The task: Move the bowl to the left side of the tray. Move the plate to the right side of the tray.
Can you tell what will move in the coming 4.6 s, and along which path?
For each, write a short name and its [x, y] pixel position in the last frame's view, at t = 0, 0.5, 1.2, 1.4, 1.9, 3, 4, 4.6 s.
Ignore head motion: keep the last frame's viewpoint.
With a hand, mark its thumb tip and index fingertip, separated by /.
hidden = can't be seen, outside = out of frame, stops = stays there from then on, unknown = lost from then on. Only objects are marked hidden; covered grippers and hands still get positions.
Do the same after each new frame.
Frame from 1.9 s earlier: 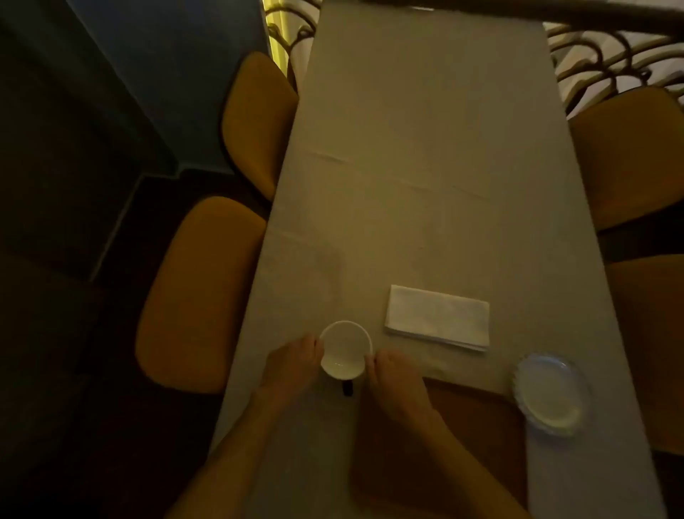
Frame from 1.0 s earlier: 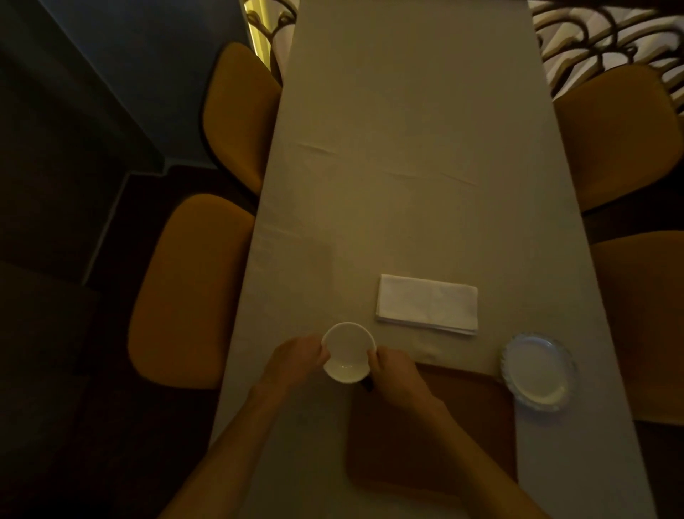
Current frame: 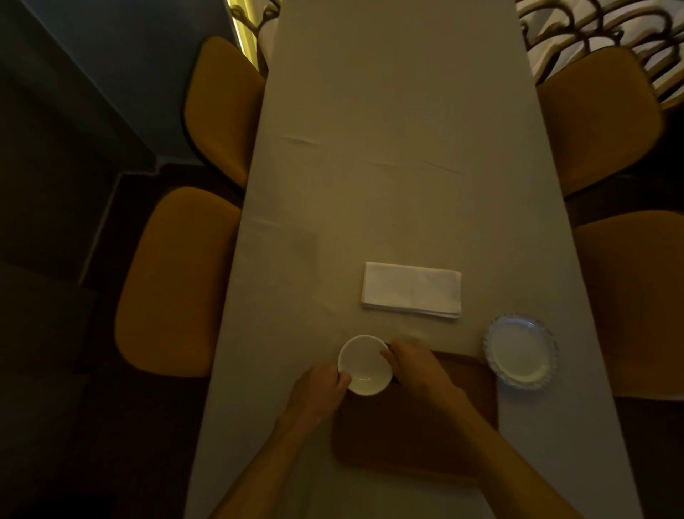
white plate with blue patterned rim: [520, 351] [520, 351] [520, 351] [520, 351] [520, 351] [517, 350] [478, 376] [463, 392]
left hand: [344, 373]/[335, 391] [343, 357]/[336, 370] [337, 352]/[331, 366] [348, 353]/[341, 363] [414, 382]/[405, 391] [490, 340]/[475, 347] [442, 368]/[441, 385] [429, 381]/[424, 395]
right hand: [380, 349]/[384, 361] [386, 361]/[397, 378] [398, 356]/[405, 373] [417, 363]/[423, 374] [483, 393]/[485, 405] [562, 371]/[565, 380] [517, 392]/[522, 407] [500, 410]/[499, 420]

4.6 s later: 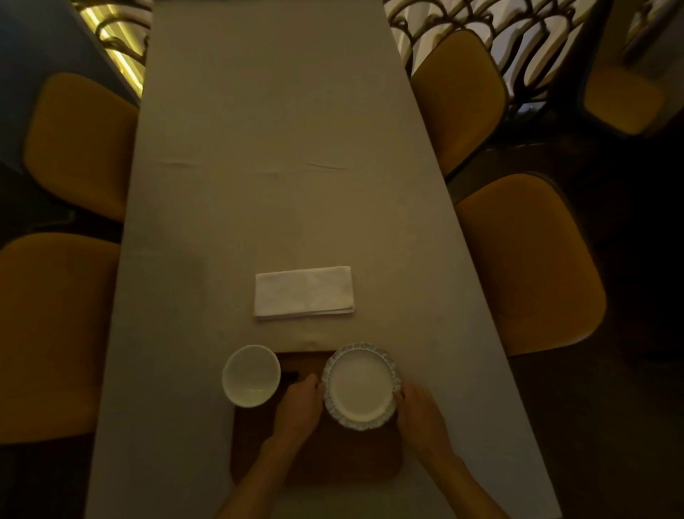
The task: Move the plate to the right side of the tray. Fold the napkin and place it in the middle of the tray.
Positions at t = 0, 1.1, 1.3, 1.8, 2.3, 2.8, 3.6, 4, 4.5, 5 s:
white cloth napkin: [303, 292] [303, 292] [303, 292] [304, 292] [314, 292] [292, 294] [297, 299] [301, 307] [316, 415] [316, 445]
left hand: [321, 383]/[316, 399] [287, 317]/[287, 333] [269, 302]/[270, 312] [257, 298]/[254, 304] [278, 312]/[274, 317] [258, 309]/[264, 320] [280, 302]/[279, 309] [279, 309]/[282, 319] [294, 416]/[293, 427] [294, 446]/[288, 453]
right hand: [399, 396]/[399, 406] [380, 321]/[387, 337] [362, 305]/[368, 314] [342, 292]/[353, 300] [352, 287]/[361, 283] [264, 310]/[281, 296] [316, 297]/[323, 306] [327, 305]/[331, 313] [345, 411]/[349, 422] [338, 446]/[346, 449]

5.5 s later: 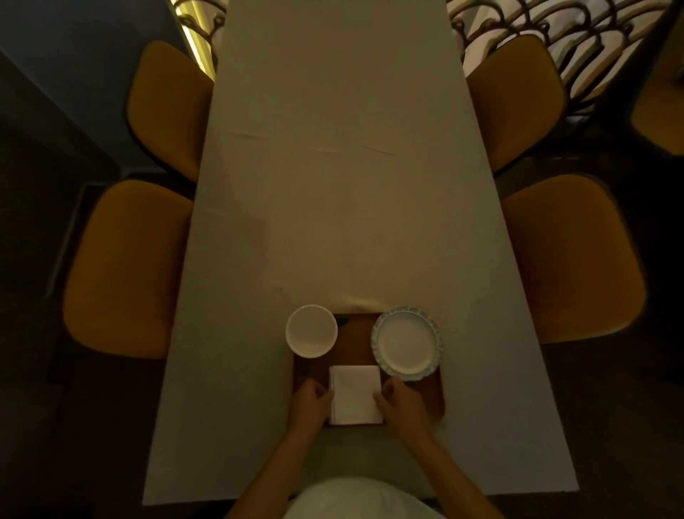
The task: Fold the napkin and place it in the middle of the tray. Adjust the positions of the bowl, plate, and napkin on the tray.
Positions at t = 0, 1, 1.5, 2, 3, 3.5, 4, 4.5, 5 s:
left hand: [332, 392]/[324, 399] [311, 359]/[312, 371] [287, 341]/[288, 359] [286, 339]/[288, 356] [285, 329]/[283, 341] [286, 328]/[284, 339] [362, 333]/[355, 349] [375, 333]/[372, 347] [380, 330]/[373, 341]
right hand: [375, 395]/[385, 399] [324, 311]/[337, 319] [329, 325]/[340, 341] [328, 316]/[334, 331] [332, 330]/[340, 344] [331, 327]/[340, 341] [422, 329]/[425, 345] [442, 352]/[437, 362] [443, 337]/[454, 353]

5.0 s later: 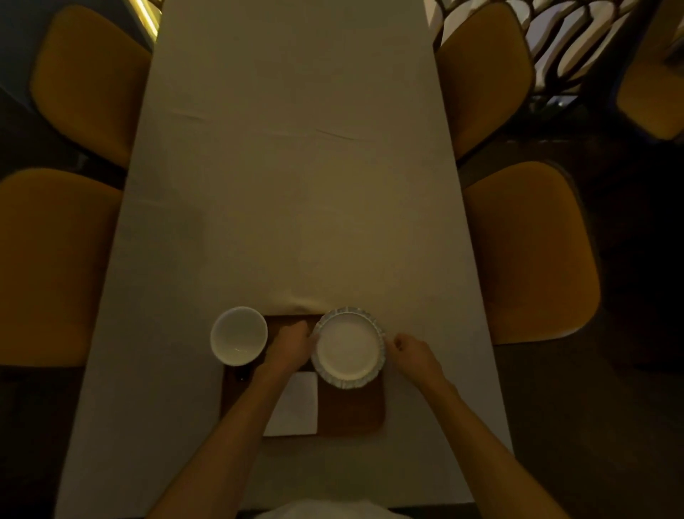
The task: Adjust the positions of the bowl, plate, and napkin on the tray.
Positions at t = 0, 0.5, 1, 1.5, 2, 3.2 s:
left hand: [317, 332]/[307, 346] [309, 344]/[304, 356] [282, 381]/[267, 387] [270, 403]/[260, 414] [266, 381]/[258, 406] [248, 414]/[235, 433]
right hand: [386, 339]/[395, 357] [385, 337]/[389, 355] [353, 367]/[354, 384] [306, 406]/[318, 416] [304, 384]/[316, 406] [312, 407]/[321, 420]

